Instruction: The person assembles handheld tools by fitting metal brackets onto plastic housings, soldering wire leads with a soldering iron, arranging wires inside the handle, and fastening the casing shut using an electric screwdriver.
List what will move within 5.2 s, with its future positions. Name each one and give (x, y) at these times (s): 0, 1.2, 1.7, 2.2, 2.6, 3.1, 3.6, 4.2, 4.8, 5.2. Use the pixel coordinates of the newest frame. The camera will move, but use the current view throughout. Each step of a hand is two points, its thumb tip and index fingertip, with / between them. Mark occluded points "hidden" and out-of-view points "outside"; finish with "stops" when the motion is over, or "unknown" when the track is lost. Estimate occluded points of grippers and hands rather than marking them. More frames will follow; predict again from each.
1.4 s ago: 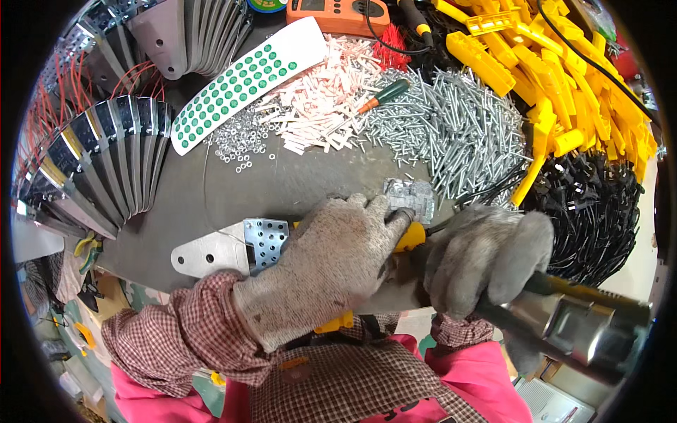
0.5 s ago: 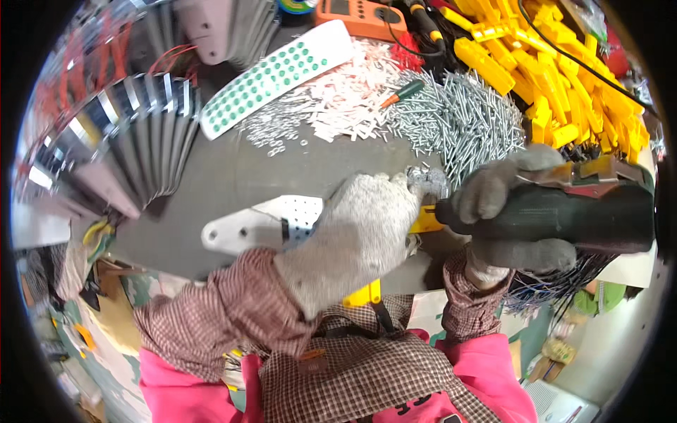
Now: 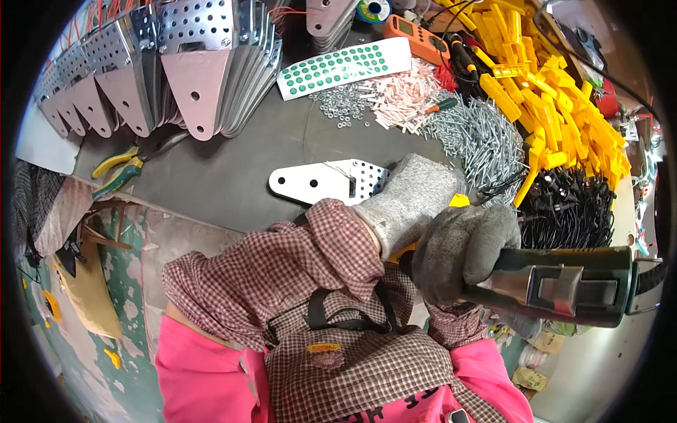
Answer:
dark green electric screwdriver: (540, 283) (580, 261) (554, 177) (532, 171) (541, 155) (497, 200) stops
assembled yellow tool with metal plate and cord: (400, 227) (414, 208) (407, 211) (409, 211) (411, 201) (411, 201) (400, 206) (400, 208) (399, 209) (395, 212)
left hand: (441, 200)/(437, 185) (439, 221)/(429, 175) (403, 217)/(395, 172) (406, 213)/(399, 174) (369, 170)/(376, 142) (349, 158)/(350, 137) (351, 208)/(351, 189) (360, 207)/(364, 186) (366, 203)/(368, 184) (366, 203)/(370, 186)
right hand: (509, 300)/(476, 291) (583, 281)/(552, 258) (525, 181)/(493, 159) (468, 163)/(437, 131) (594, 198)/(566, 125) (531, 199)/(524, 185) (539, 203)/(530, 183) (542, 199)/(529, 184) stops

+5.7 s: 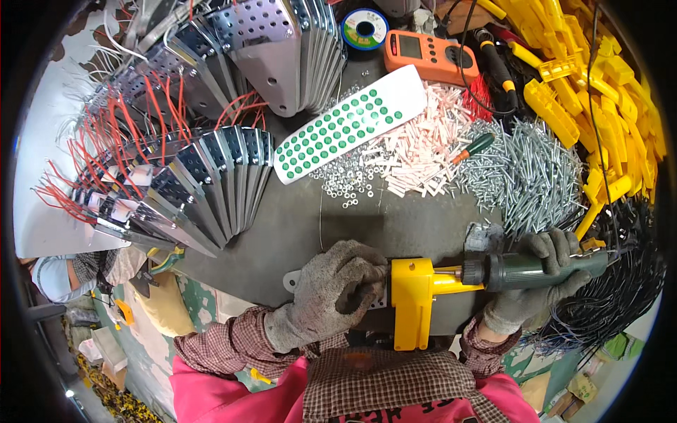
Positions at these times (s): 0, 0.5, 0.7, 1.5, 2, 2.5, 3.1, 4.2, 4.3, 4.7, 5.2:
dark green electric screwdriver: (532, 270) (529, 273) (525, 273) (528, 283) (528, 285) (522, 288) (532, 289) (538, 227) stops
assembled yellow tool with metal plate and cord: (413, 288) (401, 271) (401, 271) (411, 277) (410, 281) (404, 278) (404, 283) (422, 309) (421, 314) (416, 273) (413, 240)
left hand: (375, 283)/(379, 273) (361, 203)/(363, 187) (359, 202)/(352, 186) (372, 306)/(361, 289) (374, 307)/(372, 294) (367, 306)/(367, 292) (358, 310)/(355, 275) (376, 327)/(390, 285) (374, 324)/(389, 291) (361, 273)/(371, 250) (368, 257)/(372, 236)
right hand: (589, 278)/(575, 250) (579, 288)/(578, 259) (577, 285)/(575, 255) (580, 297)/(571, 273) (580, 300)/(565, 276) (570, 300)/(555, 276) (577, 277)/(571, 250) (566, 190)/(575, 173) (566, 192)/(578, 177) (595, 147)/(609, 129) (442, 52)/(439, 42)

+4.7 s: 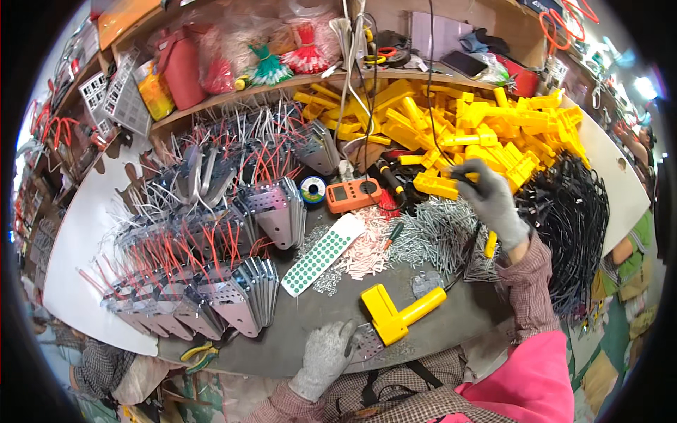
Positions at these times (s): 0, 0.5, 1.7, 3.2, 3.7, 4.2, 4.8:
assembled yellow tool with metal plate and cord: (389, 323) (377, 302) (376, 293) (372, 303) outside outside hidden
sheet of green round stickers: (323, 255) (323, 255) (325, 241) (318, 266) stops
left hand: (355, 341)/(355, 322) (356, 328)/(352, 312) (337, 253)/(333, 239) (358, 339)/(339, 302) unknown
right hand: (455, 187)/(457, 170) (358, 188)/(355, 181) (347, 246)/(346, 230) (348, 174)/(351, 163) unknown

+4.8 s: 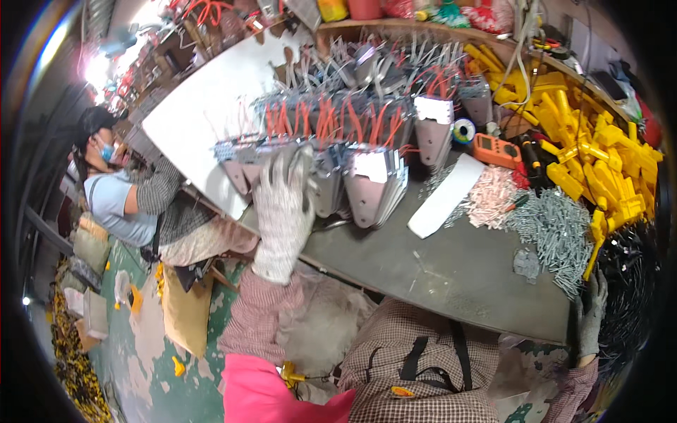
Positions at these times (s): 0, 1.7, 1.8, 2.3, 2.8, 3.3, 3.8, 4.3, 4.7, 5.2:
perforated metal plate with red wires: hidden (437, 286) (439, 288) (423, 279) (438, 288) hidden hidden hidden hidden (435, 281)
yellow plastic housing half: (564, 174) (564, 174) (561, 179) (507, 307) (498, 314) (497, 319) (484, 330) (484, 329) (491, 318) (515, 286)
left hand: (303, 185)/(307, 153) (470, 319)/(490, 288) (471, 318)/(487, 289) (456, 315)/(473, 274) (510, 217)/(511, 211) (527, 286)/(541, 274) (515, 312)/(523, 304) (514, 314)/(522, 308) (484, 308)/(505, 303) (461, 307)/(474, 249)
right hand: (584, 302)/(594, 273) (545, 230)/(546, 221) (573, 196)/(576, 192) (500, 272)/(495, 262) (541, 261)/(543, 245) (539, 322)/(541, 310) (506, 347)/(509, 332) (504, 343)/(509, 327) (499, 336)/(504, 324) (519, 311)/(532, 289)

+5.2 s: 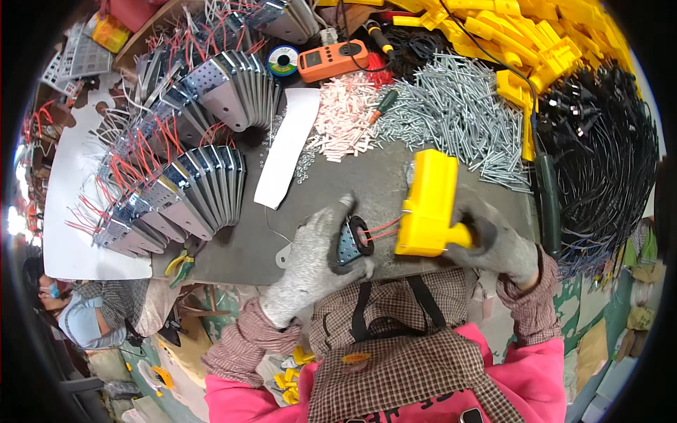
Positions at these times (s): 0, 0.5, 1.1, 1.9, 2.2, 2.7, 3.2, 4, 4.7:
dark green electric screwdriver: (548, 203) (548, 203) (543, 186) (499, 177) (493, 179) (487, 177) (488, 177) (477, 177) (479, 179)
yellow plastic housing half: (431, 211) (386, 214) (381, 223) (390, 223) (387, 224) (389, 226) (394, 226) stops
left hand: (368, 265)/(347, 196) (370, 261)/(355, 214) (364, 265)/(350, 221) (379, 266)/(361, 219) (375, 267)/(365, 215) (299, 196)/(292, 180) (360, 252)/(349, 233) (357, 251)/(351, 234) (347, 251)/(350, 230)
right hand: (443, 247)/(450, 216) (410, 232)/(404, 204) (538, 205)/(554, 181) (539, 161)/(527, 141) (535, 164)/(523, 142) (532, 163)/(516, 127) (539, 161)/(519, 139) (536, 161)/(520, 144) (537, 169)/(525, 136)

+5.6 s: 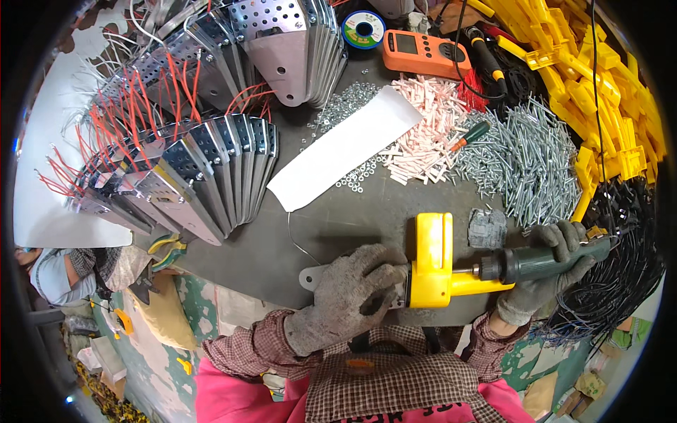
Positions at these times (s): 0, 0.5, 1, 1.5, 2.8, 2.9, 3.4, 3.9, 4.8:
dark green electric screwdriver: (543, 261) (540, 282) (536, 277) (537, 276) (533, 284) (559, 280) (579, 270) stops
perforated metal plate with red wires: (355, 283) (352, 269) (352, 269) (348, 270) (342, 271) (345, 274) (388, 267) (358, 253) (385, 262)
yellow plastic housing half: (436, 270) (426, 256) (426, 256) (425, 258) (423, 265) (424, 263) (455, 271) (454, 262) (457, 268)
left hand: (384, 287)/(399, 271) (340, 199)/(346, 185) (347, 205)/(350, 193) (390, 305)/(380, 292) (383, 307)/(384, 295) (380, 312)/(383, 285) (393, 236)/(399, 213) (388, 179)/(389, 162) (388, 239)/(397, 232)
right hand: (590, 264)/(584, 240) (581, 298)/(585, 258) (581, 293)/(583, 250) (583, 286)/(580, 251) (583, 286)/(573, 259) (593, 283)/(578, 244) (501, 305)/(513, 268) (492, 291)/(492, 278) unknown

